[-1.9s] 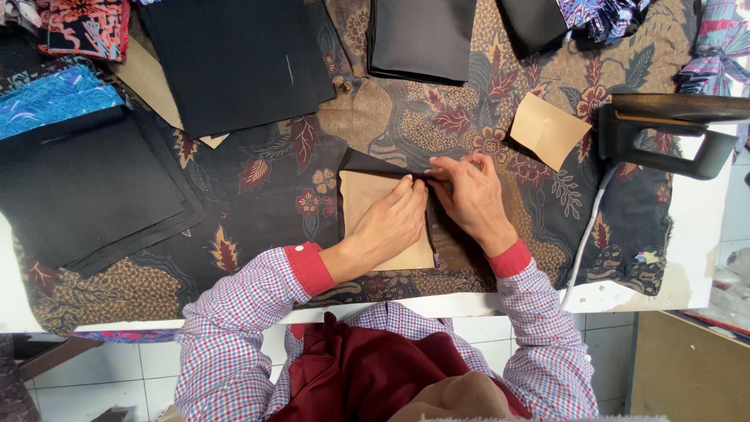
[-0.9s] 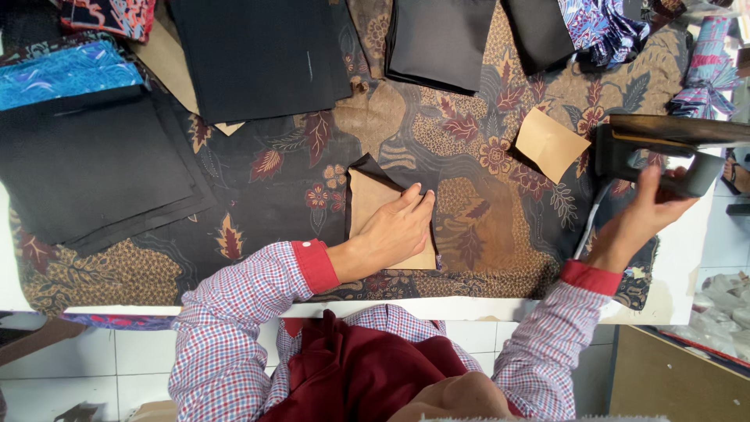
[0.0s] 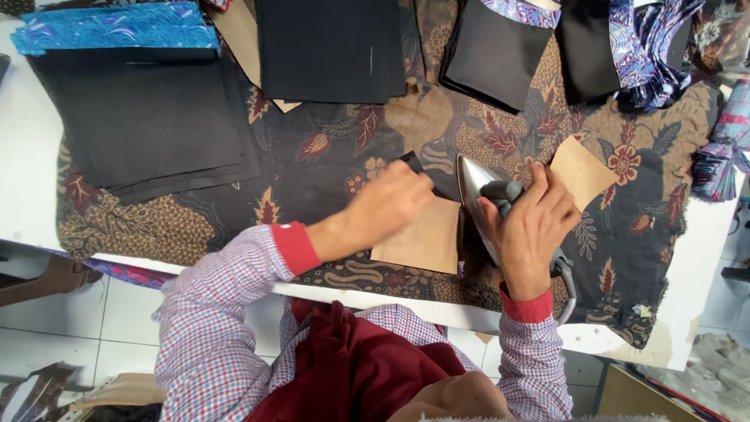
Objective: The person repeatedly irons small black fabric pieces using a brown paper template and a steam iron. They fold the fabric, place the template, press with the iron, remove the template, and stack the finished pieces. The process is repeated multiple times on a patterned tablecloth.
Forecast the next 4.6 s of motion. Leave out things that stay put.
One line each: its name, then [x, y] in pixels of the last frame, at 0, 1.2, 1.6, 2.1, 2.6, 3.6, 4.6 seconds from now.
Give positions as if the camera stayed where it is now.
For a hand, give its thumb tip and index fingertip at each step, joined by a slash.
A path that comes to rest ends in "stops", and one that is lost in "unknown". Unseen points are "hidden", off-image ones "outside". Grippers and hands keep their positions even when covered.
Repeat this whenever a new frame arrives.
steam iron: [506, 223] [492, 221] [492, 221] [492, 221] [492, 214] [446, 162] [680, 205]
black fabric piece with patterned trim: [418, 220] [404, 218] [401, 217] [403, 217] [409, 220] [421, 216] [421, 216]
left hand: [417, 207]/[417, 203] [374, 190]/[381, 175] [380, 198]/[382, 182] [379, 199]/[382, 173] [382, 200]/[381, 187] [388, 225]/[373, 220] [375, 183]/[385, 179]
right hand: [486, 199]/[531, 181] [390, 163]/[403, 163] [392, 179]/[393, 174] [394, 196]/[387, 181] [493, 202]/[531, 199] [417, 183]/[454, 168] [695, 207]/[694, 208]

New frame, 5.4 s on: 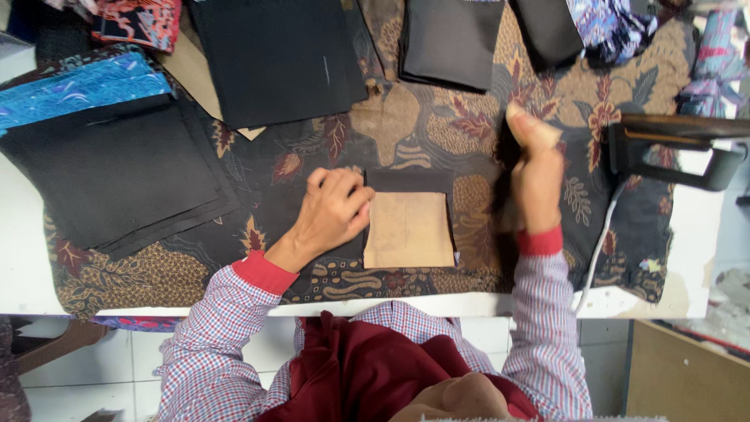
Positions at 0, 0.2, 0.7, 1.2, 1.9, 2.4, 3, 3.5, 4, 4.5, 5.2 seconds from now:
large brown paper template: [408, 230] [408, 230] [408, 230] [408, 230] [395, 235] [557, 166] [575, 143] stops
small brown paper square: [532, 129] [437, 175] [425, 201] [414, 187] [534, 182] stops
black fabric piece with patterned trim: [408, 218] [408, 218] [408, 218] [408, 218] [408, 218] [408, 218] [399, 224] [399, 223] [434, 172] [456, 43] [460, 25]
left hand: [366, 204]/[369, 196] [382, 240]/[381, 230] [388, 247]/[380, 239] [389, 245]/[382, 237] [355, 200]/[370, 183] [343, 222]/[343, 217] [340, 268]/[353, 260] [358, 263]/[361, 256] [389, 151]/[390, 140] outside outside
right hand: [528, 143]/[518, 115] [441, 202]/[415, 166] [429, 221]/[400, 193] [414, 213]/[391, 188] [433, 274]/[425, 261] [554, 247]/[566, 241] [439, 271]/[434, 257] [421, 281]/[430, 258] [486, 174]/[483, 170] [517, 2]/[512, 10] outside

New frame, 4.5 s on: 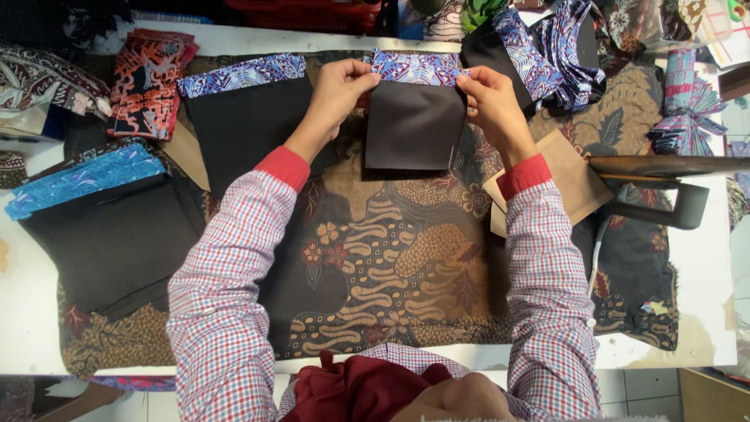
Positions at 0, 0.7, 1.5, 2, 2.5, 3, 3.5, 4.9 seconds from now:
steam iron: [650, 188] [650, 188] [650, 188] [650, 188] [650, 188] [650, 188] [657, 191] [481, 201]
black fabric piece with patterned trim: [414, 115] [421, 99] [417, 93] [419, 97] [425, 86] [398, 114] stops
left hand: [376, 77]/[376, 78] [387, 52]/[379, 59] [375, 93]/[363, 81] [379, 138]/[375, 123] [398, 107]/[394, 99] [375, 132]/[376, 130] [417, 180]/[419, 128] [249, 96]/[239, 84]
right hand: [460, 77]/[458, 83] [466, 56]/[473, 53] [471, 120]/[480, 101] [458, 141]/[459, 133] [468, 98]/[462, 89] [478, 149]/[462, 132] [648, 200]/[688, 197] [457, 168]/[490, 165]

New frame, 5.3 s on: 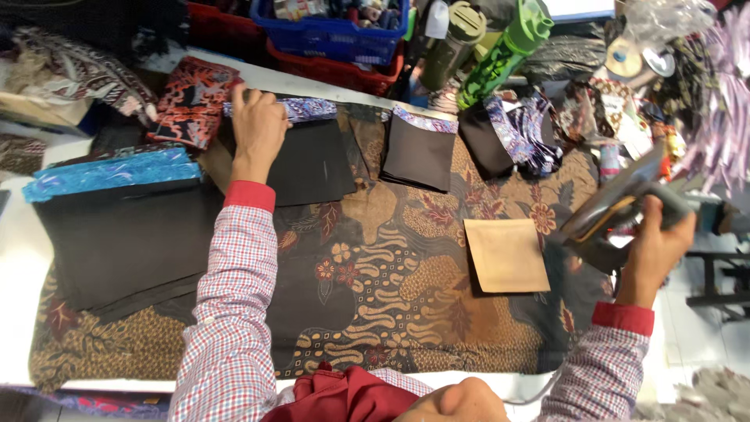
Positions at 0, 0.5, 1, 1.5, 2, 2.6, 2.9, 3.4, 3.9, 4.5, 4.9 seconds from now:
steam iron: [621, 213] [579, 229] stops
large brown paper template: [506, 256] [506, 256] [502, 247] [509, 240] [395, 270] [380, 268] stops
black fabric piece with patterned trim: [288, 150] [290, 155] [383, 247] [384, 264] stops
left hand: [289, 118]/[283, 116] [300, 117]/[295, 113] [383, 298]/[387, 293] [372, 286]/[370, 271] [354, 274]/[348, 227] [348, 308]/[348, 241] [343, 319]/[349, 242] stops
right hand: [649, 202]/[654, 200] [563, 254]/[583, 255] [498, 266]/[536, 250] [547, 240]/[547, 230] [409, 241]/[399, 233] [404, 301]/[410, 279] [403, 307]/[407, 285] [403, 309]/[404, 285] [410, 307]/[404, 284] stops

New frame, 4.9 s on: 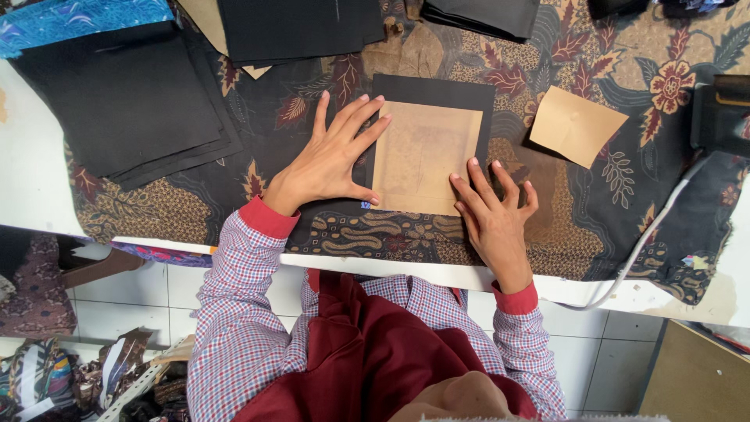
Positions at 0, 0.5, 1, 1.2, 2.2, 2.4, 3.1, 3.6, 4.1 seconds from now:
steam iron: [723, 114] [723, 114] [723, 114] [723, 114] [723, 114] [723, 114] outside [520, 228] [493, 213]
left hand: [375, 209]/[389, 116] [376, 209]/[389, 116] [391, 208]/[410, 126] [415, 212]/[452, 153] [432, 204]/[495, 178] [437, 208]/[479, 185] [437, 205]/[472, 184] [441, 195]/[469, 182] [437, 201]/[461, 179]
right hand: [458, 203]/[455, 176] [458, 203]/[456, 176] [460, 205]/[457, 178] [460, 206]/[458, 179] [467, 217]/[469, 207] [459, 226]/[461, 209] outside [531, 208]/[562, 218] [505, 199]/[533, 211]

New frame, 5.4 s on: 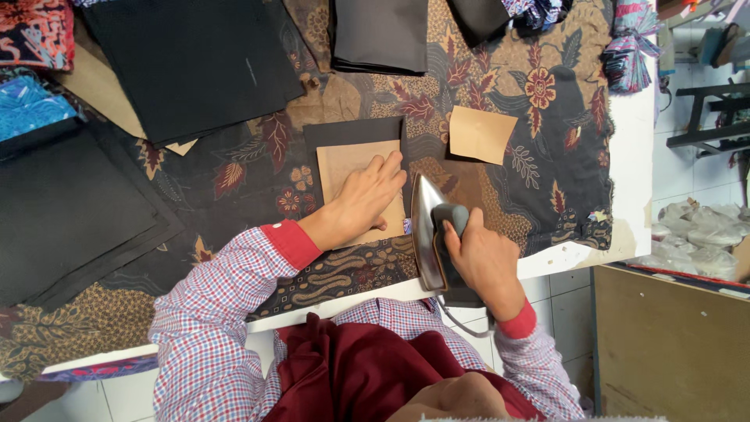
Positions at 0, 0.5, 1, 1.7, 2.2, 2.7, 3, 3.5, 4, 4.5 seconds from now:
steam iron: [443, 240] [620, 108] [597, 99] stops
small brown paper square: [480, 135] [480, 135] [486, 134] [425, 193] [408, 135] [499, 121] [505, 132] stops
left hand: [379, 227]/[397, 177] [380, 229]/[398, 180] [381, 229]/[401, 176] [368, 226]/[384, 162] [361, 222]/[389, 134] [364, 221]/[367, 180] [345, 227]/[346, 193] [321, 243]/[307, 218] [332, 239]/[322, 201] [336, 234]/[337, 186]
right hand: [448, 223]/[473, 225] [620, 124]/[640, 116] [474, 159]/[480, 122] [435, 210]/[408, 192] [422, 154]/[396, 136] [490, 138]/[495, 101] [363, 229]/[359, 180] [346, 236]/[340, 180] [349, 232]/[342, 179] [359, 222]/[358, 181]

